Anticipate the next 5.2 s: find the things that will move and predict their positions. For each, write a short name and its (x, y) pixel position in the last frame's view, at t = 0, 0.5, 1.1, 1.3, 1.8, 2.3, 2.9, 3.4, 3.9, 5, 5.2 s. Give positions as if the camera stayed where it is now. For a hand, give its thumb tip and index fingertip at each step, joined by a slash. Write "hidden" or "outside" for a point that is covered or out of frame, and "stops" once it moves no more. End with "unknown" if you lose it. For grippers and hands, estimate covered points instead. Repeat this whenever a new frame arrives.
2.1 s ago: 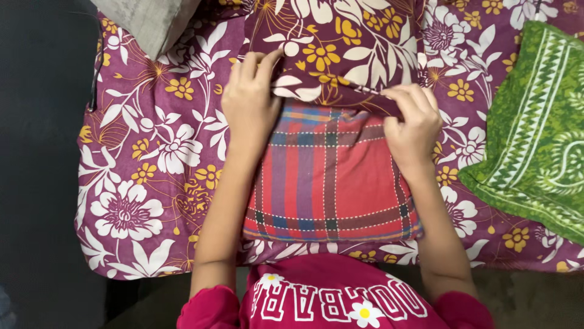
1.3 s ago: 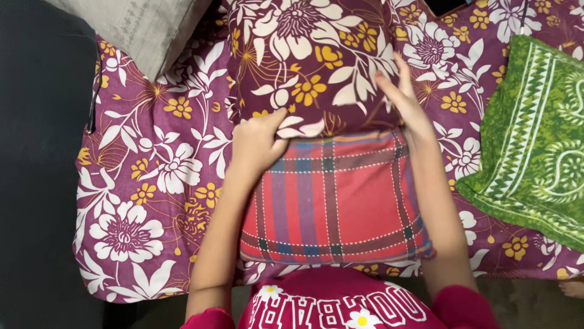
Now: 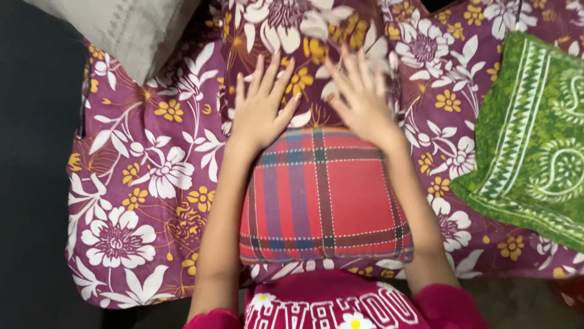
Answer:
red plaid pillow: (323, 194) (322, 190) (313, 193) (314, 193) (313, 204) (311, 197) (317, 202) (312, 199) (345, 189) (333, 178) (323, 179)
maroon floral pillowcase: (308, 57) (308, 53) (308, 59) (305, 60) (303, 81) (303, 71) (307, 76) (302, 68) (258, 26) (293, 44) (282, 31)
left hand: (301, 98)/(293, 59) (296, 118)/(297, 96) (270, 100)/(278, 86) (280, 101)/(281, 83) (252, 136)/(253, 126) (226, 142)/(228, 125) (233, 141)/(230, 129) (230, 126)/(240, 115) (427, 25)/outside (304, 93)/(276, 50) (316, 90)/(305, 55)
right hand: (336, 92)/(350, 49) (337, 110)/(333, 99) (311, 154)/(310, 145) (301, 151)/(301, 124) (303, 154)/(302, 144) (361, 125)/(350, 114) (399, 115)/(400, 93) (398, 152)/(403, 109) (387, 133)/(372, 106) (357, 104)/(366, 57) (346, 77)/(335, 63)

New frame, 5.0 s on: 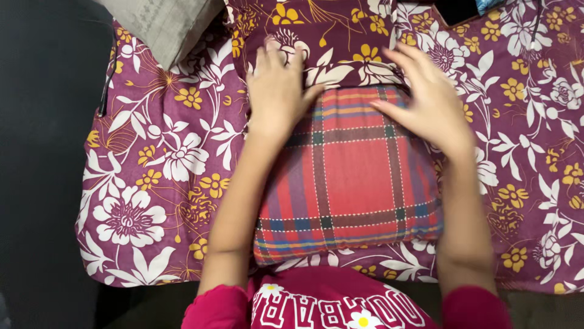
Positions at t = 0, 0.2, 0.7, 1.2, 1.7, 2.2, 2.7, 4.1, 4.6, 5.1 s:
red plaid pillow: (347, 174) (336, 175) (341, 192) (340, 183) (343, 184) (343, 191) (339, 186) (341, 200) stops
maroon floral pillowcase: (321, 41) (311, 29) (354, 44) (354, 49) (354, 49) (356, 53) (342, 72) (344, 69) (345, 61) (347, 63)
left hand: (325, 90)/(303, 47) (337, 88)/(331, 53) (341, 92)/(353, 69) (328, 86)/(327, 70) (328, 84)/(337, 64) (330, 97)/(331, 93) (250, 120)/(241, 81) (317, 59)/(303, 38) (307, 59)/(307, 49) (307, 52)/(304, 46)
right hand: (377, 104)/(390, 59) (367, 79)/(358, 64) (389, 109)/(391, 103) (410, 87)/(397, 74) (397, 84)/(399, 82) (338, 130)/(337, 116) (337, 131)/(345, 124) (394, 48)/(400, 53) (396, 59)/(401, 66) (393, 58)/(399, 61)

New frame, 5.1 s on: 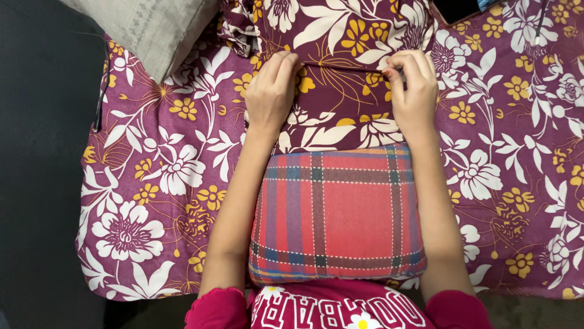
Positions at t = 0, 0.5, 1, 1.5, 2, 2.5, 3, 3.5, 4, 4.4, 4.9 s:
left hand: (298, 62)/(293, 56) (325, 92)/(315, 92) (314, 82)/(311, 75) (256, 66)/(252, 70) (267, 64)/(266, 47) (270, 63)/(269, 48) (277, 68)/(274, 54) (278, 71)/(272, 69) (296, 72)/(286, 67) (296, 72)/(288, 67) (305, 86)/(297, 92)
right hand: (387, 65)/(394, 68) (388, 91)/(388, 95) (430, 62)/(436, 53) (413, 65)/(411, 69) (414, 75)/(415, 80) (417, 78)/(416, 80) (414, 91)/(414, 93) (391, 74)/(395, 71) (408, 81)/(404, 82) (400, 80)/(403, 83) (393, 84)/(395, 91)

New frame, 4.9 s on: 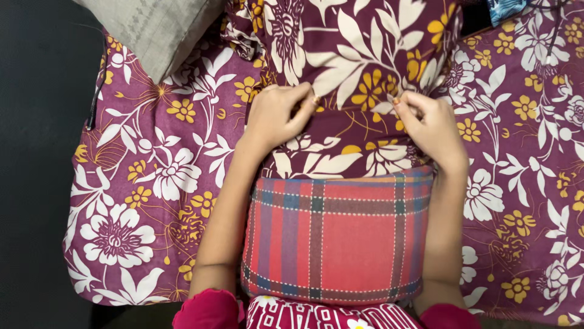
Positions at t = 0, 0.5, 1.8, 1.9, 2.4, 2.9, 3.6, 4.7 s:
maroon floral pillowcase: (352, 88) (341, 88) (339, 86) (340, 85) (343, 79) (344, 79) (344, 82) (346, 83)
left hand: (311, 99)/(302, 103) (286, 69)/(278, 67) (258, 64)/(255, 72) (263, 68)/(265, 74) (275, 66)/(272, 58) (262, 60)/(264, 63) (282, 73)/(280, 65) (303, 84)/(302, 61)
right hand: (403, 100)/(403, 108) (406, 86)/(407, 85) (422, 81)/(415, 77) (416, 92)/(409, 92) (416, 78)/(425, 68) (415, 74)/(420, 78) (424, 79)/(427, 81) (398, 89)/(407, 80)

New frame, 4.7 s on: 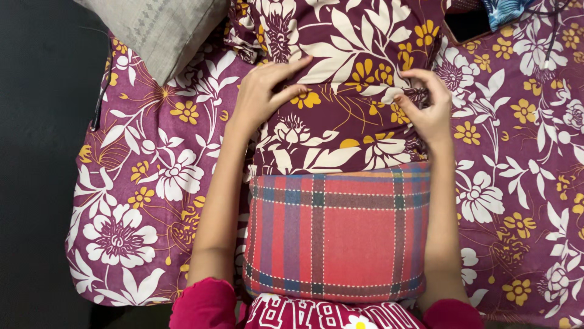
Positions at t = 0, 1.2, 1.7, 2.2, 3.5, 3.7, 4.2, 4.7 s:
red plaid pillow: (336, 234) (337, 236) (338, 234) (333, 228) (337, 239) (336, 239) (333, 259) (352, 250)
maroon floral pillowcase: (347, 86) (354, 83) (353, 83) (343, 92) (357, 99) (347, 98) (340, 111) (409, 139)
left hand: (305, 86)/(304, 64) (320, 80)/(316, 86) (344, 109)/(344, 76) (352, 139)/(352, 98) (268, 144)/(281, 133) (260, 96)/(256, 109) (276, 80)/(285, 62) unknown
right hand: (397, 92)/(406, 83) (391, 95)/(388, 95) (416, 110)/(422, 87) (368, 134)/(365, 96) (418, 163)/(418, 158) (442, 134)/(442, 123) (373, 149)/(393, 80) (531, 111)/(535, 56)

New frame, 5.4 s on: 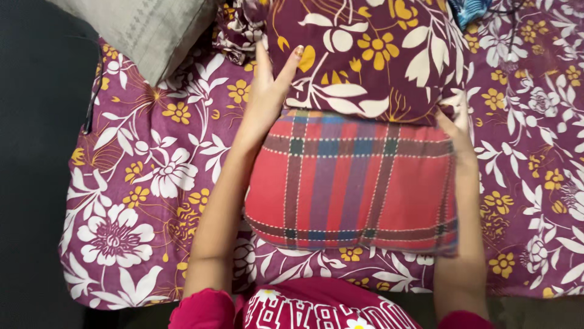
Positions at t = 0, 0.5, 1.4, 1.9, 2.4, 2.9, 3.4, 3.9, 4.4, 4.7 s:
red plaid pillow: (351, 181) (316, 172) (313, 182) (326, 182) (328, 182) (320, 182) (317, 188) (321, 178) (352, 166) (394, 147)
maroon floral pillowcase: (365, 57) (319, 72) (319, 77) (324, 82) (317, 86) (310, 74) (322, 86) (319, 78) (341, 70) (371, 49)
left hand: (298, 61)/(280, 41) (307, 114)/(301, 66) (250, 97)/(261, 74) (251, 117)/(253, 102) (247, 141)/(252, 127) (397, 105)/(397, 104) (366, 140)/(371, 130) (236, 109)/(237, 100) (283, 138)/(273, 128) (314, 109)/(326, 121)
right hand: (432, 112)/(447, 90) (358, 112)/(354, 90) (370, 132)/(358, 110) (247, 200)/(266, 136) (296, 209)/(293, 186) (370, 170)/(398, 135) (372, 162)/(389, 147) (274, 222)/(248, 186) (341, 171)/(361, 151) (394, 166)/(424, 142)

